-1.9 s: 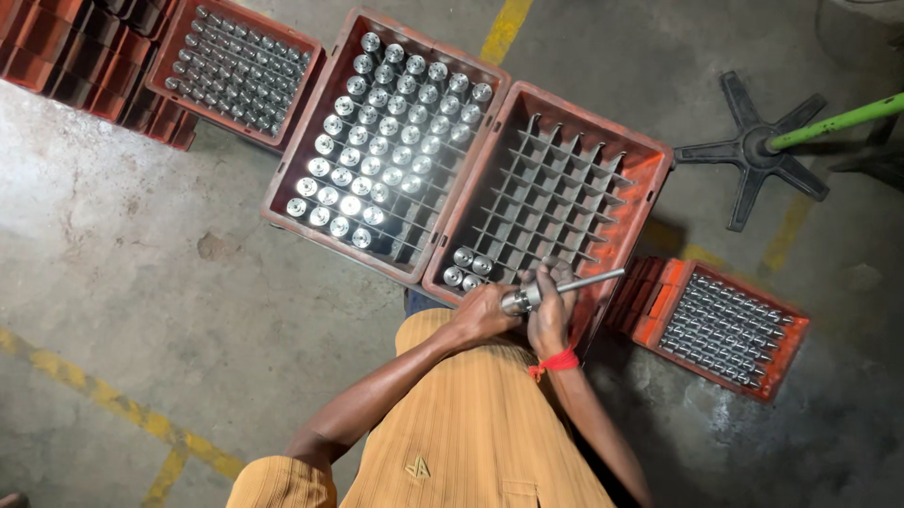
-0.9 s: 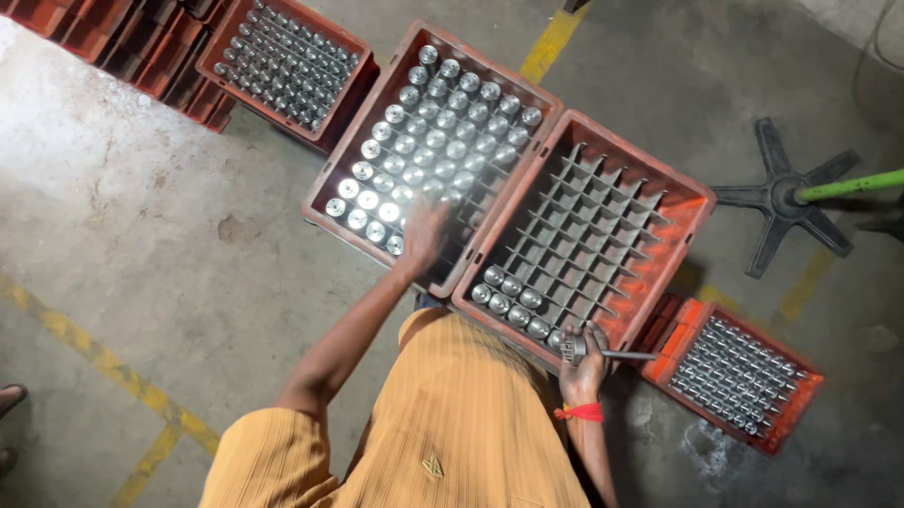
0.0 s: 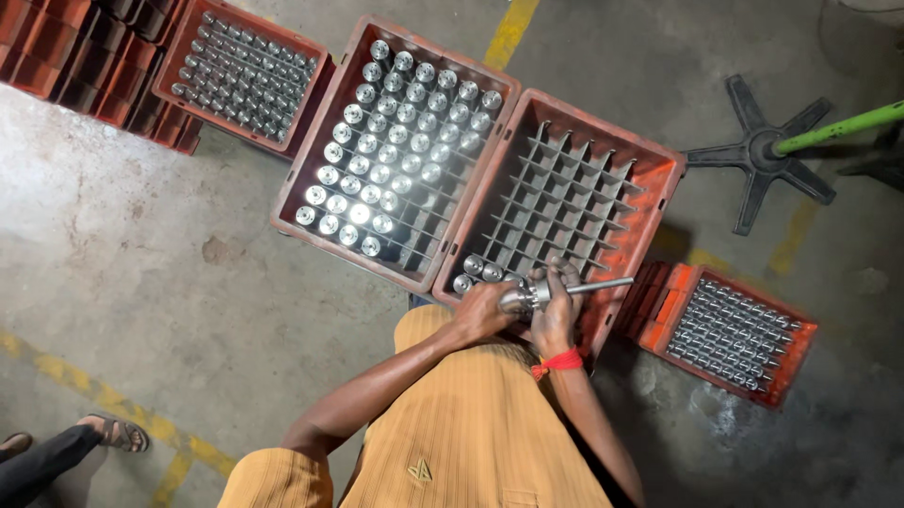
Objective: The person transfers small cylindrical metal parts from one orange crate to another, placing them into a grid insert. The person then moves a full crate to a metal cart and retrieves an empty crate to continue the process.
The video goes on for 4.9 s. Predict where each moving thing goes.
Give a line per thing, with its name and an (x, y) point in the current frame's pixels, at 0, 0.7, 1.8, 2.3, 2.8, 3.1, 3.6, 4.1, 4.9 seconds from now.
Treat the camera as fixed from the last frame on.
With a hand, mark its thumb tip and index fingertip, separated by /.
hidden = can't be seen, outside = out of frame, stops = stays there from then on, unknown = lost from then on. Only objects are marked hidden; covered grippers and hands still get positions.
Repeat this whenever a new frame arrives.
metal gauge tool with rod handle: (568, 289) (615, 323) (565, 297) (569, 303) (619, 330) (599, 338) (579, 335) (562, 294) (635, 352)
small silver metal cylinder: (514, 299) (527, 294) hidden (538, 293) stops
small silver metal cylinder: (431, 172) (431, 172) (487, 249) (525, 320) (550, 303) stops
small silver metal cylinder: (439, 152) (439, 152) (439, 152) (439, 152) (439, 152) (439, 152) (428, 162) (511, 305) (577, 313)
left hand: (513, 314)/(514, 295) (506, 333)/(529, 294) (504, 262)/(492, 243) (533, 346)/(531, 319) (515, 325)/(539, 293) (432, 183)/(432, 152) (448, 178)/(426, 154) (514, 322)/(515, 297) (533, 322)/(561, 300)
right hand: (551, 272)/(553, 264) (601, 301)/(604, 296) (545, 274)/(546, 267) (549, 288)/(549, 284) (605, 306)/(609, 300) (587, 315)/(590, 310) (562, 312)/(564, 306) (539, 275)/(543, 268) (624, 329)/(628, 323)

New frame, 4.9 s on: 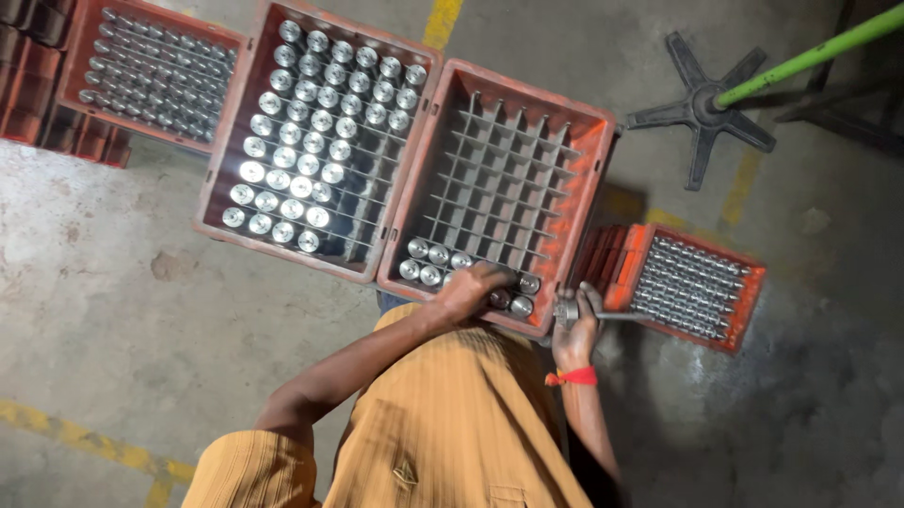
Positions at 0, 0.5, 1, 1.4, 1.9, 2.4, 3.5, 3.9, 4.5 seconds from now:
metal gauge tool with rod handle: (593, 315) (558, 317) (526, 285) (497, 267) (551, 269) (542, 299) (497, 281) (566, 278) (558, 323)
small silver metal cylinder: (400, 120) (400, 120) (405, 198) (454, 287) (424, 228) stops
small silver metal cylinder: (376, 113) (376, 113) (376, 113) (376, 113) (376, 113) (376, 113) (461, 297) (446, 237) (449, 235)
left hand: (489, 298)/(513, 272) (406, 133)/(406, 94) (435, 215)/(422, 204) (465, 306)/(467, 283) (422, 259)/(430, 223) (390, 126)/(375, 96) (466, 317)/(463, 298) (433, 266)/(446, 229) (402, 103)/(392, 76)
right hand: (581, 293)/(583, 287) (548, 297)/(550, 291) (505, 268)/(506, 259) (471, 252)/(471, 246) (534, 248)/(535, 242) (529, 278)/(531, 272) (470, 264)/(469, 258) (554, 255)/(556, 249) (550, 297)/(554, 291)

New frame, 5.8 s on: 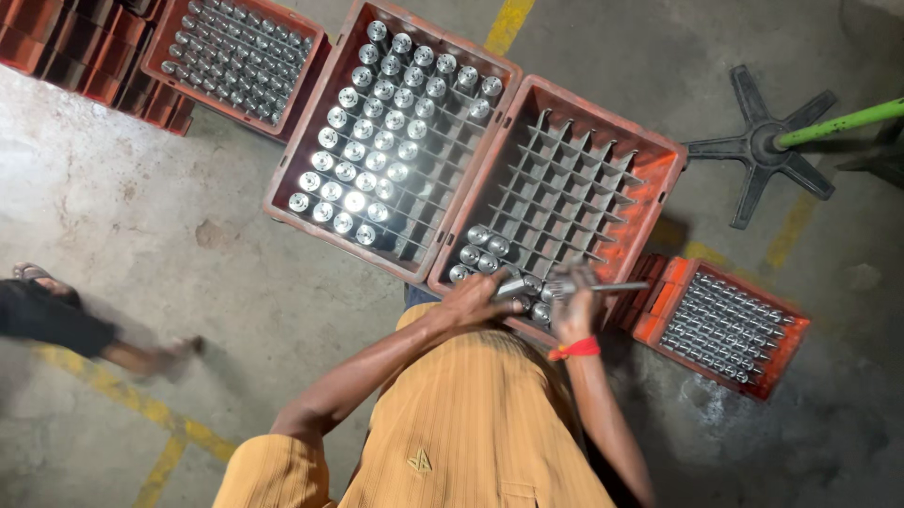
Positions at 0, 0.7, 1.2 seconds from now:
metal gauge tool with rod handle: (586, 288) (587, 342) (573, 324)
small silver metal cylinder: (514, 286) (525, 260) (525, 260)
small silver metal cylinder: (479, 109) (479, 109) (460, 152)
left hand: (513, 311)/(509, 275) (487, 121)/(484, 93) (497, 162)/(489, 152)
right hand: (571, 267)/(574, 260) (580, 317)/(583, 312) (554, 305)/(557, 296)

